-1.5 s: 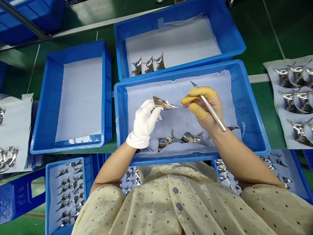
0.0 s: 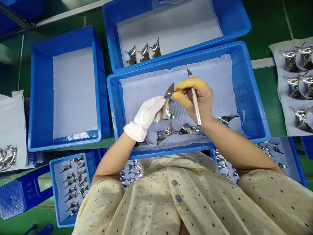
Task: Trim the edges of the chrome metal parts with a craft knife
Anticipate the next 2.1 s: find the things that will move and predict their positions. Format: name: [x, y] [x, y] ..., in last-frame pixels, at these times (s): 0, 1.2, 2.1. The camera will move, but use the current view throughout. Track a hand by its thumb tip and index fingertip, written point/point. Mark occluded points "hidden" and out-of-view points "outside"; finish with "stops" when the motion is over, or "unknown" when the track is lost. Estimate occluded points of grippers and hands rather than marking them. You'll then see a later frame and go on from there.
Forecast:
silver craft knife: [195, 98] [195, 31] [211, 90]
pointed chrome metal part: [168, 103] [169, 41] [169, 41]
pointed chrome metal part: [226, 120] [226, 120] [166, 99]
left hand: [168, 98]/[168, 107] [136, 81]/[142, 82] [170, 105]/[167, 104]
right hand: [173, 95]/[176, 91] [178, 30]/[186, 42] [180, 90]/[188, 88]

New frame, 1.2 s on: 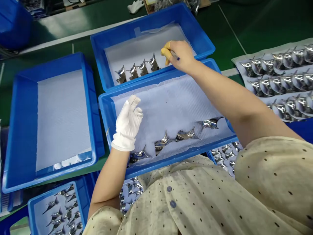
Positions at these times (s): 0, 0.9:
silver craft knife: [174, 54] [195, 102]
pointed chrome metal part: [210, 123] [159, 113]
left hand: [129, 98]/[135, 98] [163, 117]/[160, 116]
right hand: [160, 54]/[168, 62] [170, 105]/[176, 101]

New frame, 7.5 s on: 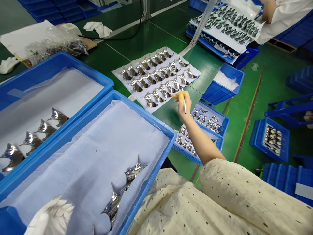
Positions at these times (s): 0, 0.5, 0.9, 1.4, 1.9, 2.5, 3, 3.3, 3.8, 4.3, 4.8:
silver craft knife: [184, 103] [196, 81] [193, 80] [143, 159] [111, 154] [74, 172] [80, 176] [81, 173] [81, 173] [75, 185] [80, 168]
pointed chrome metal part: [180, 95] [191, 75] [187, 73] [166, 94] [166, 94] hidden hidden hidden hidden hidden hidden
pointed chrome metal part: [135, 170] [135, 170] [135, 170] [137, 166] [110, 160] [79, 156] [85, 172] [84, 170] [79, 166] [74, 176] [76, 176]
right hand: [178, 94]/[176, 96] [193, 75]/[196, 75] [192, 77]/[192, 79] [145, 166]/[139, 162] [111, 159]/[105, 159] [53, 194]/[67, 171] [55, 200]/[73, 176] [58, 193]/[74, 176] [57, 201]/[74, 176] [47, 210]/[60, 185] [43, 188]/[66, 168]

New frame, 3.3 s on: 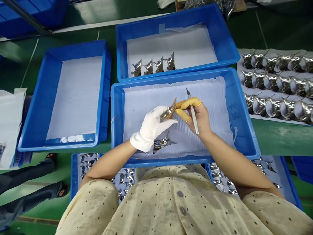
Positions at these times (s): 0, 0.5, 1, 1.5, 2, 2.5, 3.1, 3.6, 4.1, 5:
silver craft knife: [193, 113] [195, 113] [195, 117] [200, 110] [199, 114] [195, 116] [181, 122] [174, 130] [160, 142] [196, 108]
pointed chrome metal part: [170, 111] [173, 106] [172, 109] [173, 111] [175, 109] [167, 102] [158, 108] [81, 122] [89, 126] [89, 126]
pointed chrome metal part: [162, 144] [162, 144] [162, 144] [162, 144] [162, 144] [162, 144] [162, 144] [162, 144] [157, 147] [164, 108]
left hand: [179, 122]/[170, 116] [173, 114]/[169, 114] [170, 108]/[171, 111] [173, 109]/[171, 117] [175, 109]/[172, 117] [166, 103]/[168, 108] [162, 105]/[162, 101] [82, 121]/[73, 122] [90, 120]/[83, 124] [157, 104]/[155, 94]
right hand: [175, 112]/[182, 110] [174, 115]/[183, 110] [177, 115]/[179, 108] [186, 102]/[182, 102] [183, 106]/[181, 103] [178, 115]/[177, 110] [173, 120]/[171, 124] [164, 127]/[160, 125] [156, 141]/[156, 142] [177, 113]/[184, 105]

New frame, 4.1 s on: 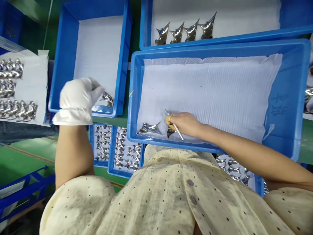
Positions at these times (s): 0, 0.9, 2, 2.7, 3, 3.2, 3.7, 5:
silver craft knife: [175, 126] [246, 87] [227, 92] [236, 98] [243, 89] [245, 90] [235, 93] [132, 74]
pointed chrome metal part: [172, 130] [198, 83] [192, 92] [198, 96] [204, 91] [204, 95] [203, 95] [105, 77]
left hand: [109, 90]/[102, 93] [188, 79]/[186, 66] [206, 112]/[209, 90] [194, 80]/[183, 104] [190, 78]/[186, 109] [200, 91]/[194, 97] [203, 91]/[194, 98] [89, 105]/[96, 103]
right hand: [172, 124]/[171, 125] [219, 90]/[224, 84] [205, 89]/[209, 87] [206, 97]/[216, 91] [225, 75]/[223, 76] [218, 82]/[224, 79] [206, 89]/[213, 85] [125, 78]/[125, 75]

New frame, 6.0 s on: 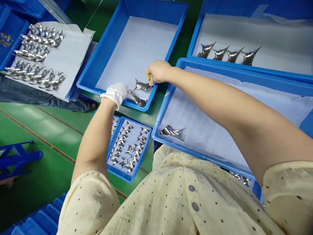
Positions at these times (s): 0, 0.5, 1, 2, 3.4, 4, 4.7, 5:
silver craft knife: [151, 78] [173, 126] [306, 125] [266, 123] [299, 106] [266, 120] [272, 123] [269, 119]
pointed chrome metal part: [142, 86] [148, 88] stops
pointed chrome metal part: [173, 132] [169, 133] [231, 116] [227, 111] [233, 108] [230, 106] [229, 109] [231, 105]
left hand: [134, 99]/[128, 99] [151, 84]/[143, 91] [236, 102]/[217, 123] [264, 133]/[267, 111] [254, 106]/[249, 109] [263, 107]/[242, 112] [264, 109]/[242, 111] [266, 104]/[247, 107]
right hand: [154, 84]/[150, 81] [168, 130]/[171, 127] [273, 117]/[278, 120] [251, 112]/[250, 114] [306, 112]/[293, 88] [263, 116]/[245, 105] [261, 120]/[258, 112] [260, 117]/[251, 108]

